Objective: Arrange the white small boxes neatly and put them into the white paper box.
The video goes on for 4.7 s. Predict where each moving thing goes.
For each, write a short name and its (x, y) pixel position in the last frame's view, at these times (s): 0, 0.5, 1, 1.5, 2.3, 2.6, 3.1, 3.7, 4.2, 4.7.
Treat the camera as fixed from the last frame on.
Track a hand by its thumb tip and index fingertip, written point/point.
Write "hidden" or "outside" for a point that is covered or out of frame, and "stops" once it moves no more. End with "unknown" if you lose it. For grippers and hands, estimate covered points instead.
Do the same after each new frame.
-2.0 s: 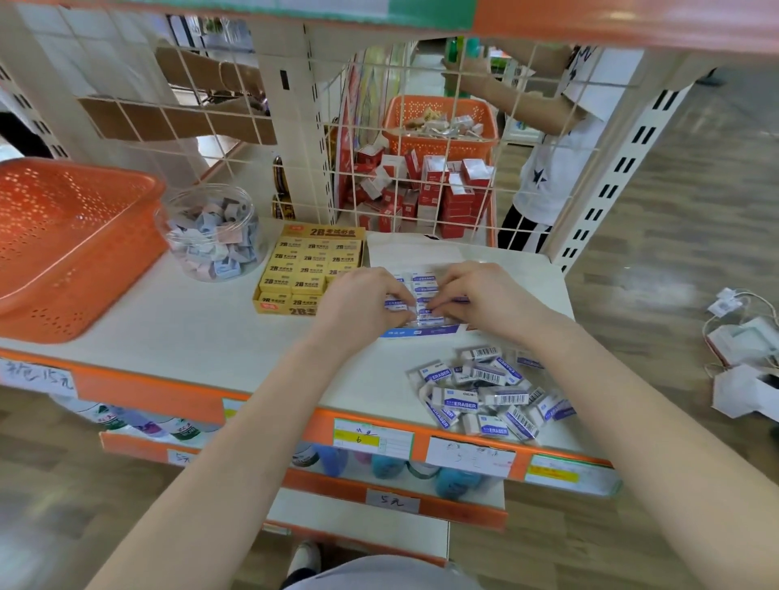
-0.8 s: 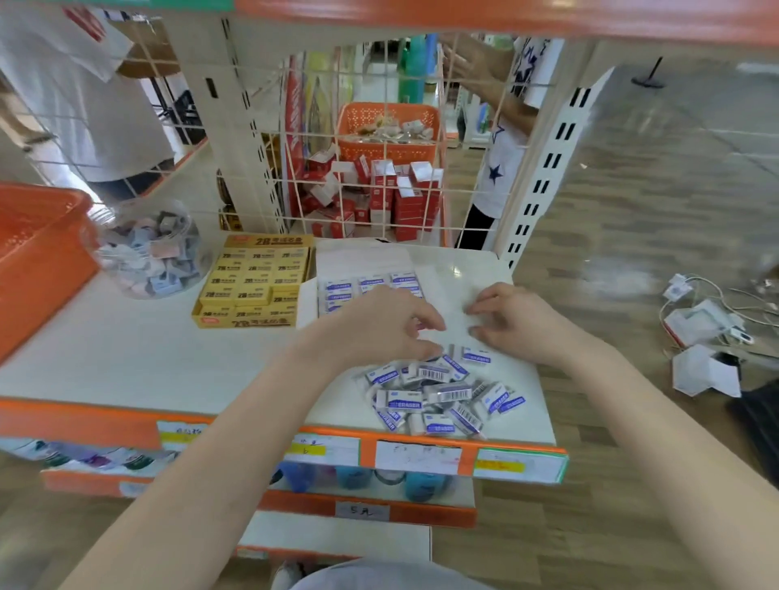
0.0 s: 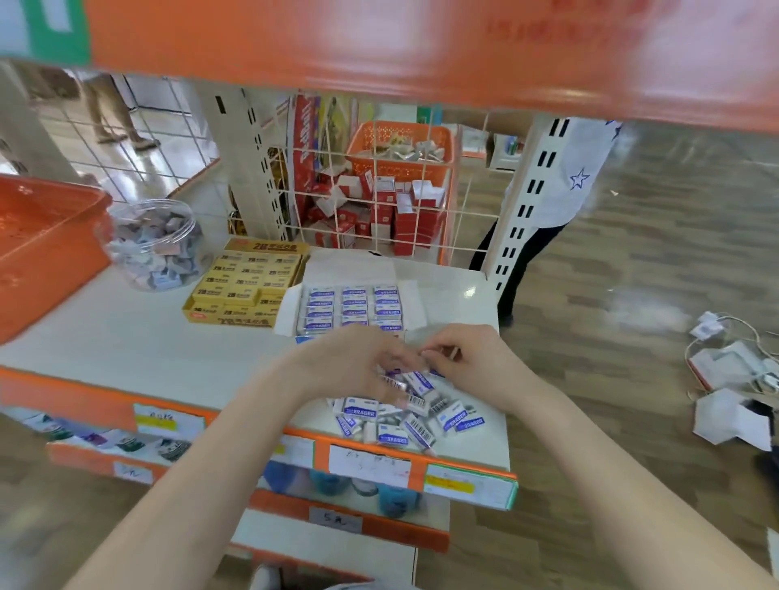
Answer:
small white boxed eraser: hidden (415, 371) (411, 340) (426, 332) (392, 317) (390, 322) hidden hidden hidden hidden
small white boxed eraser: hidden (378, 386) (351, 387) (389, 371) (303, 311) (297, 308) (337, 310) (333, 328) (318, 330) hidden
left hand: (411, 402)/(429, 369) (396, 395)/(404, 376) (380, 396)/(378, 357) (390, 376)/(396, 368) (300, 318)/(305, 306) (298, 311)/(302, 301) (331, 315)/(329, 301) (310, 340)/(313, 310) (310, 339)/(314, 312) (350, 340)/(355, 315)
right hand: (426, 353)/(419, 361) (407, 379)/(396, 370) (405, 349)/(402, 332) (417, 338)/(414, 321) (388, 314)/(386, 306) (386, 319)/(385, 316) (334, 317)/(330, 291) (328, 327)/(324, 317) (334, 327)/(310, 334) (395, 326)/(374, 328)

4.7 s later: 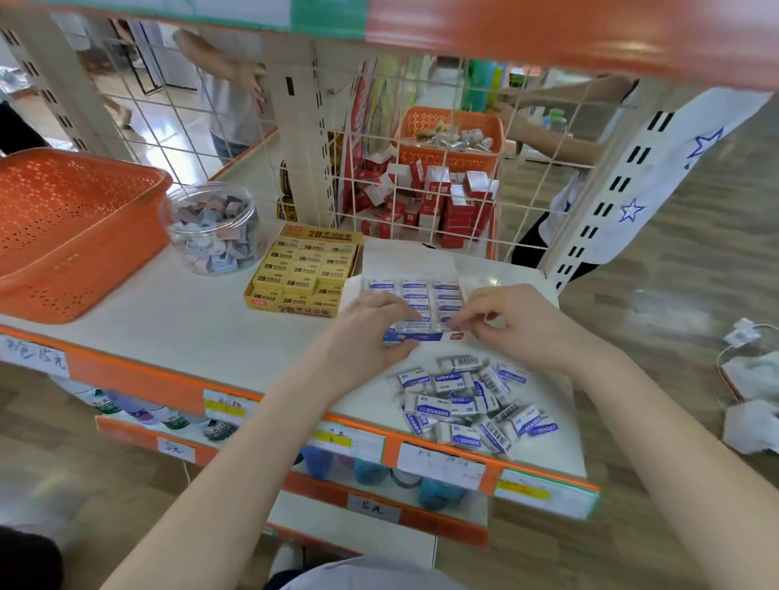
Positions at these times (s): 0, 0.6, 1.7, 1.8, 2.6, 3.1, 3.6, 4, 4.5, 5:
small white boxed eraser: (460, 364) (456, 340) (430, 323) (427, 323) (423, 320) (458, 316) (450, 323) (450, 320) hidden hidden
small white boxed eraser: (414, 380) (409, 375) (388, 365) (375, 344) (384, 317) (394, 312) (396, 315) (414, 312) hidden hidden
left hand: (416, 335)/(419, 309) (422, 376)/(427, 352) (376, 372)/(388, 349) (358, 353)/(369, 332) (364, 325)/(371, 306) (393, 312)/(411, 302) (403, 322)/(414, 310) (394, 311)/(422, 301) (440, 326)/(453, 319) (445, 323)/(455, 319)
right hand: (464, 323)/(442, 324) (460, 347)/(463, 344) (431, 329)/(416, 318) (431, 326)/(416, 318) (392, 328)/(382, 300) (465, 310)/(448, 302) (464, 317)/(443, 319) (493, 321)/(445, 321) (500, 335)/(451, 321) (503, 349)/(483, 325)

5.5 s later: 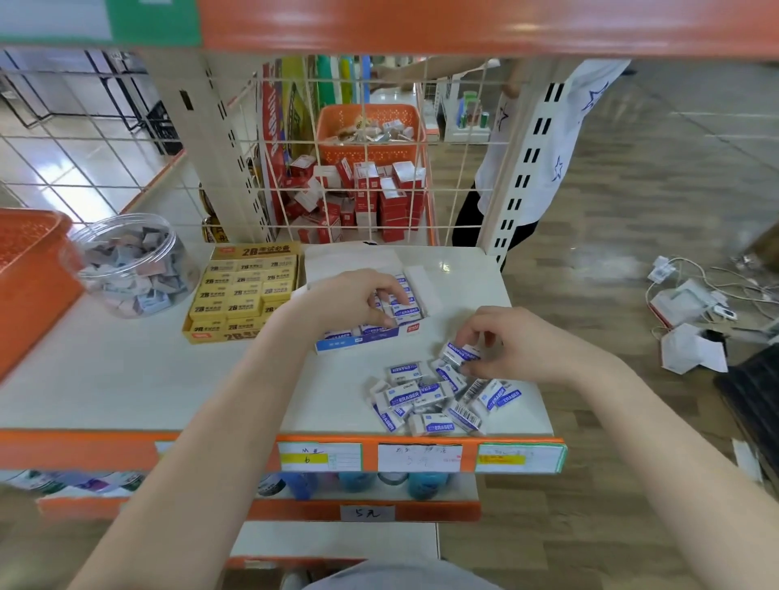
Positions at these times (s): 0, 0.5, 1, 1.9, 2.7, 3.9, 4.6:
small white boxed eraser: (460, 354) (431, 328) (345, 283) (325, 291) (327, 288) (327, 288) hidden
small white boxed eraser: (404, 371) (404, 371) (404, 371) (404, 371) (404, 378) (361, 282) (361, 282)
left hand: (398, 324)/(409, 303) (343, 304)/(348, 290) (337, 331)/(320, 289) (338, 331)/(327, 303) (412, 397)/(412, 369) (329, 309)/(324, 291) (346, 295)/(352, 280)
right hand: (460, 370)/(457, 350) (437, 341)/(438, 330) (352, 290)/(346, 273) (339, 289)/(322, 275) (420, 307)/(403, 309) (365, 281)/(357, 269) (414, 274)/(395, 269)

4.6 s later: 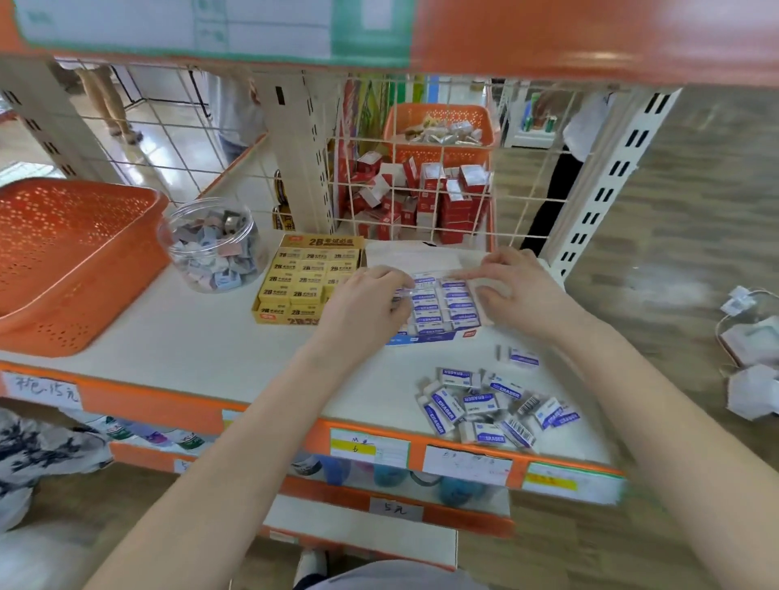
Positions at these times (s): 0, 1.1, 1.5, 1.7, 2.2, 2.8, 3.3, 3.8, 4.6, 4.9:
small white boxed eraser: (521, 358) (515, 347) (492, 310) (480, 290) (454, 280) hidden hidden hidden hidden hidden
small white boxed eraser: (447, 403) (429, 370) (427, 331) (399, 304) (395, 303) (404, 283) (389, 296) (388, 296) (381, 298) (381, 298)
small white boxed eraser: hidden hidden hidden hidden hidden hidden hidden hidden (468, 399) (442, 383)
left hand: (405, 294)/(411, 280) (420, 367)/(451, 352) (419, 336)/(445, 317) (400, 311)/(414, 287) (395, 312)/(405, 289) (403, 303)/(394, 264) (394, 323)/(367, 283) (388, 323)/(366, 281) (421, 411)/(438, 374) (421, 390)/(426, 370)
right hand: (475, 280)/(455, 272) (515, 353)/(510, 335) (500, 315)/(491, 301) (486, 293)/(478, 279) (459, 279)/(454, 278) (401, 291)/(402, 274) (397, 297)/(390, 286) (395, 290)/(386, 291) (439, 411)/(442, 367) (435, 388)/(435, 363)

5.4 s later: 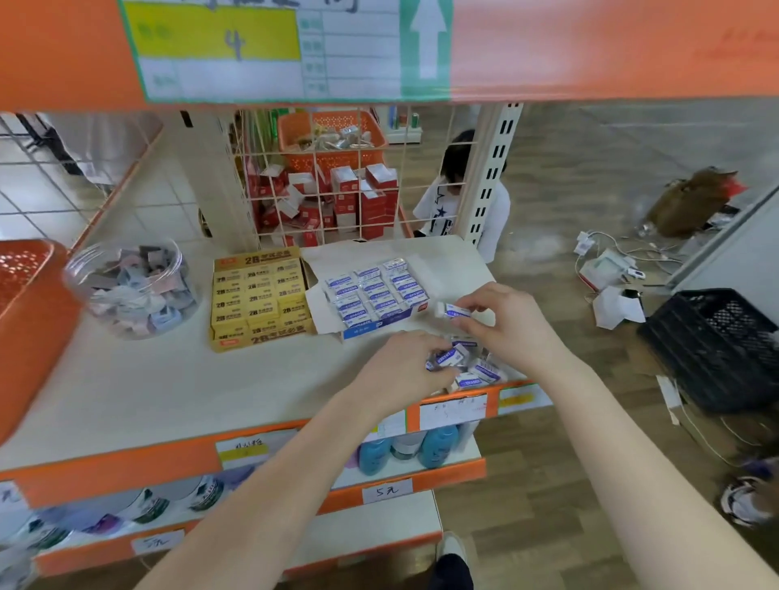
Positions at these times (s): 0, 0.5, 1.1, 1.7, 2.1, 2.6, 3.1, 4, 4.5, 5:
small white boxed eraser: (455, 311) (446, 312) (379, 283) (374, 286) hidden hidden hidden hidden hidden hidden
small white boxed eraser: (446, 358) (382, 335) (323, 318) (325, 319) (366, 308) (405, 280) (398, 274) (414, 279) (395, 274) (402, 274)
left hand: (457, 363)/(453, 335) (387, 334)/(383, 318) (327, 325)/(328, 306) (327, 328)/(327, 309) (357, 317)/(360, 297) (356, 307)/(358, 289) (353, 311)/(356, 311) (340, 307)/(340, 293) (377, 317)/(361, 301) (373, 316)/(356, 302)
right hand: (455, 319)/(454, 305) (448, 317)/(441, 300) (381, 281)/(378, 272) (375, 287)/(365, 274) (377, 314)/(364, 289) (416, 281)/(405, 266) (406, 275)/(397, 266) (419, 279)/(412, 250) (396, 284)/(391, 264) (408, 274)/(396, 266)

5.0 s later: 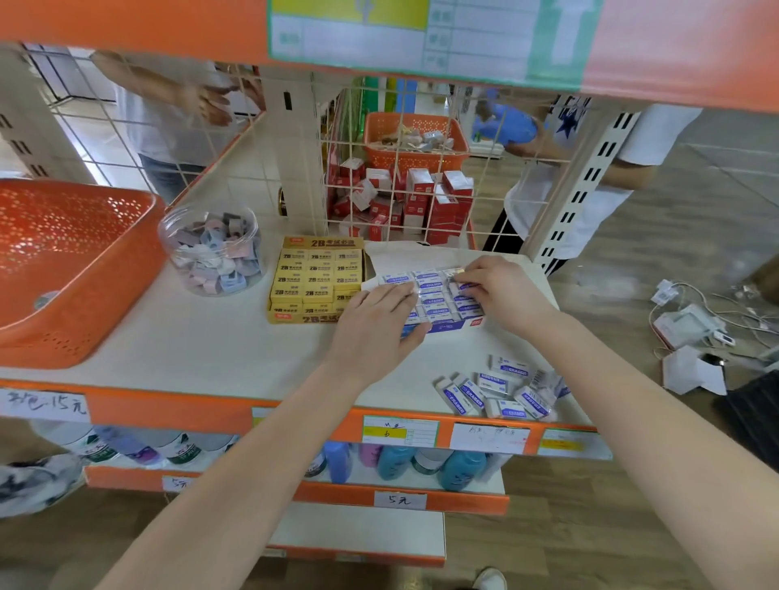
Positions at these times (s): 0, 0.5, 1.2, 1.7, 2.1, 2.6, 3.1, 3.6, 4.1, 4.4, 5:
small white boxed eraser: hidden hidden (556, 386) (556, 363) (484, 305) (403, 299) hidden hidden hidden hidden hidden
small white boxed eraser: (511, 367) (511, 367) (497, 361) (502, 351) (410, 308) (351, 314) (374, 318) (456, 300) (433, 301) stops
left hand: (424, 321)/(409, 303) (425, 321)/(416, 302) (507, 366)/(514, 345) (501, 354)/(511, 330) (411, 314)/(414, 294) (351, 316)/(357, 293) (367, 319)/(369, 292) (419, 322)/(411, 281) (411, 325)/(404, 287) (413, 326)/(405, 288) (458, 393)/(469, 370)
right hand: (467, 286)/(457, 275) (461, 283)/(453, 278) (565, 346)/(531, 334) (555, 374)/(539, 352) (495, 311)/(478, 290) (413, 301)/(410, 298) (410, 311)/(396, 294) (463, 303)/(453, 287) (437, 294)/(434, 292) (450, 297)/(434, 290) (470, 391)/(467, 373)

